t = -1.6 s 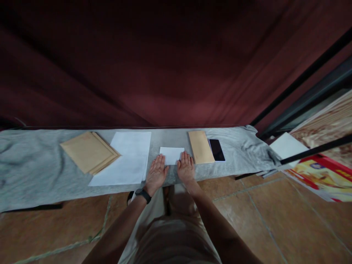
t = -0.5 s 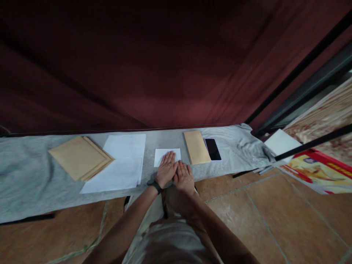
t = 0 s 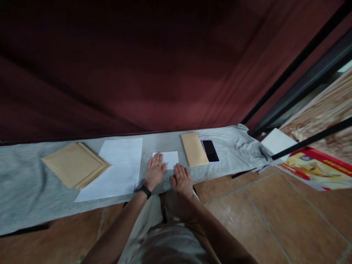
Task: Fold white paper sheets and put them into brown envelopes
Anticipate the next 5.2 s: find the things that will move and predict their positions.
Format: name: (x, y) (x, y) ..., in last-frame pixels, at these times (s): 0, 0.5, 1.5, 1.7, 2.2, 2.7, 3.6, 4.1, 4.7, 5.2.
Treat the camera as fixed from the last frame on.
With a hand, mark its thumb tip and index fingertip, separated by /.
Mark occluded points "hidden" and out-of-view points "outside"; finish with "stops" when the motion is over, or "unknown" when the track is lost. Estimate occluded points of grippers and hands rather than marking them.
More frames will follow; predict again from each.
folded white paper sheet: (166, 161) (165, 161) (164, 159) (162, 154) (165, 165) stops
left hand: (165, 165)/(162, 156) (163, 166)/(159, 157) (156, 159)/(156, 157) (157, 158)/(159, 155) (153, 164)/(148, 158) (155, 164)/(153, 157) (165, 167)/(161, 157) (168, 166)/(169, 157) (163, 168)/(158, 159) (163, 169)/(158, 159)
right hand: (173, 178)/(175, 167) (168, 166)/(168, 158) (170, 162)/(172, 155) (174, 157)/(170, 153) (173, 161)/(172, 160) (173, 160)/(172, 152) (170, 166)/(173, 157) (173, 166)/(175, 157) (173, 166)/(175, 157) (172, 169)/(173, 160)

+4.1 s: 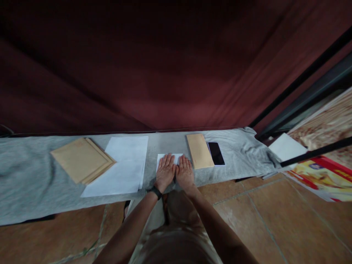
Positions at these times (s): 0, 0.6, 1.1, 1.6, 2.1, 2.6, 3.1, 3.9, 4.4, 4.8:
left hand: (173, 166)/(174, 157) (167, 168)/(163, 158) (167, 169)/(163, 158) (171, 174)/(171, 164) (171, 184)/(168, 171) (173, 187)/(169, 172) (179, 175)/(179, 166) (171, 169)/(168, 158) stops
right hand: (177, 167)/(180, 158) (178, 167)/(180, 158) (176, 170)/(178, 160) (178, 171)/(180, 161) (178, 171)/(180, 161) (176, 180)/(175, 170) (180, 181)/(179, 171) (183, 180)/(183, 171) (177, 167)/(178, 159) (177, 164)/(179, 155)

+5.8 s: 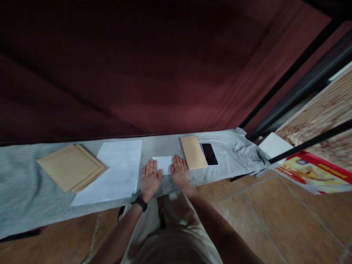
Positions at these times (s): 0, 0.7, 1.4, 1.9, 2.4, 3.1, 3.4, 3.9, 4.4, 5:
folded white paper sheet: (164, 166) (165, 166) (165, 167) (164, 165) (159, 159) (164, 166) stops
left hand: (161, 171)/(155, 161) (160, 172)/(155, 162) (170, 181)/(169, 170) (168, 180)/(165, 168) (153, 165)/(159, 163) (154, 172)/(152, 166) (153, 172)/(151, 165) (156, 169)/(155, 163) (163, 170)/(158, 161) (162, 170)/(157, 161)
right hand: (172, 167)/(174, 158) (171, 170)/(173, 161) (176, 168)/(179, 160) (175, 167)/(173, 170) (175, 165)/(173, 159) (177, 166)/(176, 161) (178, 167)/(177, 159) (168, 171)/(169, 162) stops

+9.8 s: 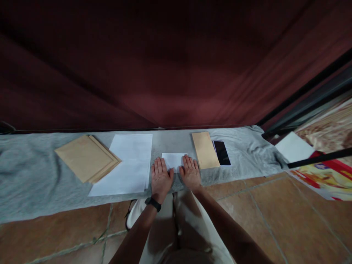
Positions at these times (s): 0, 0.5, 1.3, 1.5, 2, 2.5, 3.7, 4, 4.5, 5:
folded white paper sheet: (175, 163) (174, 163) (174, 163) (174, 162) (173, 163) (175, 162) (172, 148) (172, 156) (171, 161) (171, 160)
left hand: (171, 170)/(163, 159) (171, 169)/(162, 159) (170, 169)/(163, 159) (171, 166)/(170, 156) (171, 166)/(172, 156) (166, 163)/(166, 155) (162, 151)/(163, 151) (159, 163)/(165, 162) (159, 168)/(165, 169) (162, 164)/(171, 160)
right hand: (181, 168)/(183, 157) (181, 168)/(183, 157) (181, 167)/(183, 157) (181, 167)/(183, 157) (175, 163)/(175, 156) (183, 162)/(183, 154) (185, 149)/(184, 148) (187, 160)/(181, 159) (180, 158)/(175, 153) (170, 163)/(171, 154)

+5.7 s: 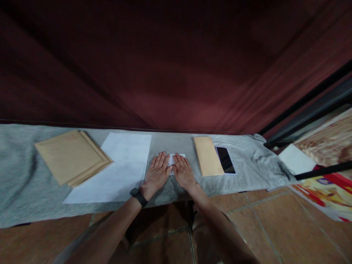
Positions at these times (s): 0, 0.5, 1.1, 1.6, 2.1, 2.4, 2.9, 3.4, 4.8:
left hand: (170, 168)/(169, 156) (168, 169)/(163, 157) (168, 170)/(166, 158) (167, 169)/(162, 157) (176, 173)/(178, 161) (175, 173)/(177, 162) (174, 172)/(175, 158) (170, 171)/(169, 159) (166, 169)/(163, 157)
right hand: (174, 166)/(174, 157) (178, 163)/(180, 154) (172, 165)/(173, 156) (179, 164)/(183, 155) (179, 165)/(184, 155) (178, 164)/(180, 154) (177, 164)/(178, 152) (175, 166)/(178, 156) (176, 166)/(180, 156)

